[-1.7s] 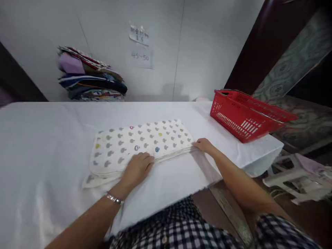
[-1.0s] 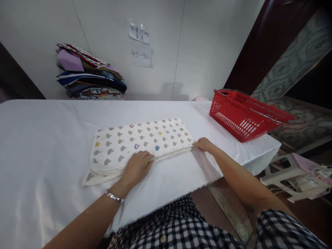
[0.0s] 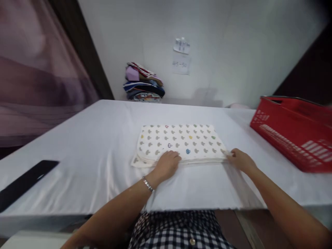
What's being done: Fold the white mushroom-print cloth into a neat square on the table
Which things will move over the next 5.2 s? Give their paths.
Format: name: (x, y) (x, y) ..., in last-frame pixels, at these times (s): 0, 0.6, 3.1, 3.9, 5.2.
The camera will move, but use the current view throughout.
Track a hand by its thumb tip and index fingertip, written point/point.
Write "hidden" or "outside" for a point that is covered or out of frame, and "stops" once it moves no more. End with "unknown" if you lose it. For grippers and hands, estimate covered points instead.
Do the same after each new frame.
white mushroom-print cloth: (180, 142) (183, 143) (176, 145) (180, 144) (200, 139)
left hand: (176, 163)/(179, 162) (164, 160)/(161, 165) (144, 142)/(138, 139) (143, 142)/(136, 140) (218, 128)/(209, 126)
right hand: (227, 155)/(229, 155) (201, 163)/(199, 152) (198, 129)/(201, 125) (171, 139)/(173, 132) (225, 134)/(207, 134)

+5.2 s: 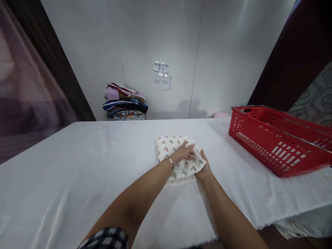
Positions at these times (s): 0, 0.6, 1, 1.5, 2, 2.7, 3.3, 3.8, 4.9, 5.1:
left hand: (195, 145)/(188, 143) (172, 154)/(167, 148) (174, 159)/(171, 152) (178, 182)/(175, 165) (177, 178)/(177, 165) (179, 185)/(182, 173) (196, 190)/(186, 172) (196, 196)/(185, 175) (191, 197)/(183, 176) (191, 199)/(183, 177)
right hand: (202, 150)/(187, 150) (194, 158)/(192, 154) (201, 159)/(200, 160) (203, 158)/(203, 161) (202, 159)/(204, 148) (204, 151)/(204, 143) (202, 152)/(201, 142) (190, 147)/(190, 138) (200, 150)/(198, 143) (202, 158)/(200, 152)

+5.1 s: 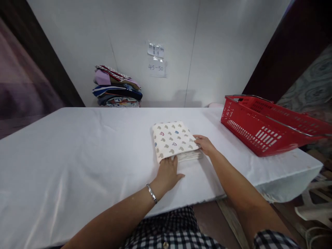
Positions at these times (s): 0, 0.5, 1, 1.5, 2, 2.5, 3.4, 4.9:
white mushroom-print cloth: (175, 140) (176, 141) (173, 141) (173, 142) (164, 145) (159, 139) (163, 140) (158, 144)
left hand: (183, 174)/(177, 157) (182, 176)/(178, 159) (177, 175)/(178, 167) (162, 148)/(156, 141) (149, 139)/(149, 137) (187, 144)/(183, 139) (185, 145)/(187, 138) (130, 167)/(147, 157)
right hand: (195, 140)/(193, 135) (198, 147)/(194, 141) (197, 148)/(194, 143) (196, 150)/(193, 146) (196, 141)/(194, 139) (190, 141)/(188, 141) (191, 141)/(189, 140) (190, 151)/(181, 145)

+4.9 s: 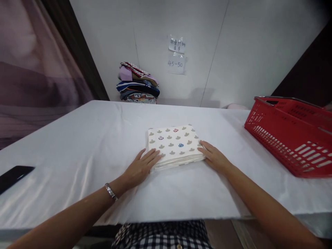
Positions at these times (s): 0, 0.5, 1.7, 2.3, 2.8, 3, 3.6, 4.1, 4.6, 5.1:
white mushroom-print cloth: (174, 145) (174, 145) (177, 168) (174, 168) (174, 168) (174, 168) (174, 168) (174, 167) (184, 156) (185, 154)
left hand: (145, 165)/(162, 156) (152, 165)/(162, 155) (159, 140)/(157, 141) (167, 149)/(164, 137) (170, 155)/(165, 142) (170, 154)/(165, 141) (172, 173)/(166, 156) (155, 157)/(149, 148) (169, 170)/(160, 155) (165, 145)/(163, 148)
right hand: (206, 156)/(198, 149) (203, 157)/(198, 148) (192, 140)/(192, 140) (182, 148)/(186, 134) (178, 154)/(184, 143) (175, 172)/(180, 156) (187, 167)/(192, 154) (201, 174)/(204, 162) (210, 133)/(217, 128) (201, 154)/(211, 144)

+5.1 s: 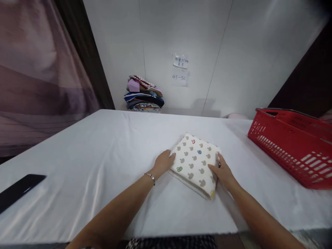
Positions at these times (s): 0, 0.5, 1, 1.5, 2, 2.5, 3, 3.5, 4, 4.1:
white mushroom-print cloth: (196, 163) (190, 153) (190, 150) (191, 147) stops
left hand: (175, 153)/(172, 156) (172, 160)/(172, 164) (167, 148)/(169, 145) (171, 156)/(173, 151) (171, 154)/(177, 153) (168, 154)/(172, 153) (176, 153)/(179, 153) (177, 158)/(179, 156) (178, 155)/(179, 154) (178, 156)/(178, 156)
right hand: (210, 162)/(219, 153) (201, 142)/(203, 137) (205, 146)/(207, 139) (202, 152)/(200, 150) (203, 162)/(200, 159) (201, 165)/(199, 161) (203, 162)/(200, 161) (201, 166)/(199, 163) (203, 163)/(200, 161) (203, 163)/(200, 162)

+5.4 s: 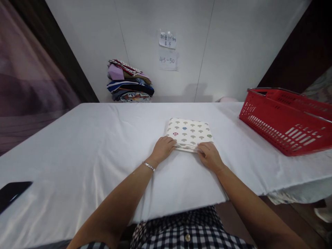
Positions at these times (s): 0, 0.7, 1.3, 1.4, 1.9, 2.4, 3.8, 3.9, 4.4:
left hand: (175, 146)/(176, 144) (174, 143)/(177, 142) (173, 150)/(176, 145) (173, 148)/(176, 145) (173, 146)/(177, 141) (174, 143)/(177, 138) (183, 148)/(184, 140) (185, 148)/(185, 140) (171, 143)/(177, 139)
right hand: (200, 151)/(197, 148) (198, 150)/(196, 146) (198, 152)/(194, 148) (199, 152)/(194, 147) (202, 149)/(198, 143) (205, 148)/(199, 145) (206, 148)/(201, 144) stops

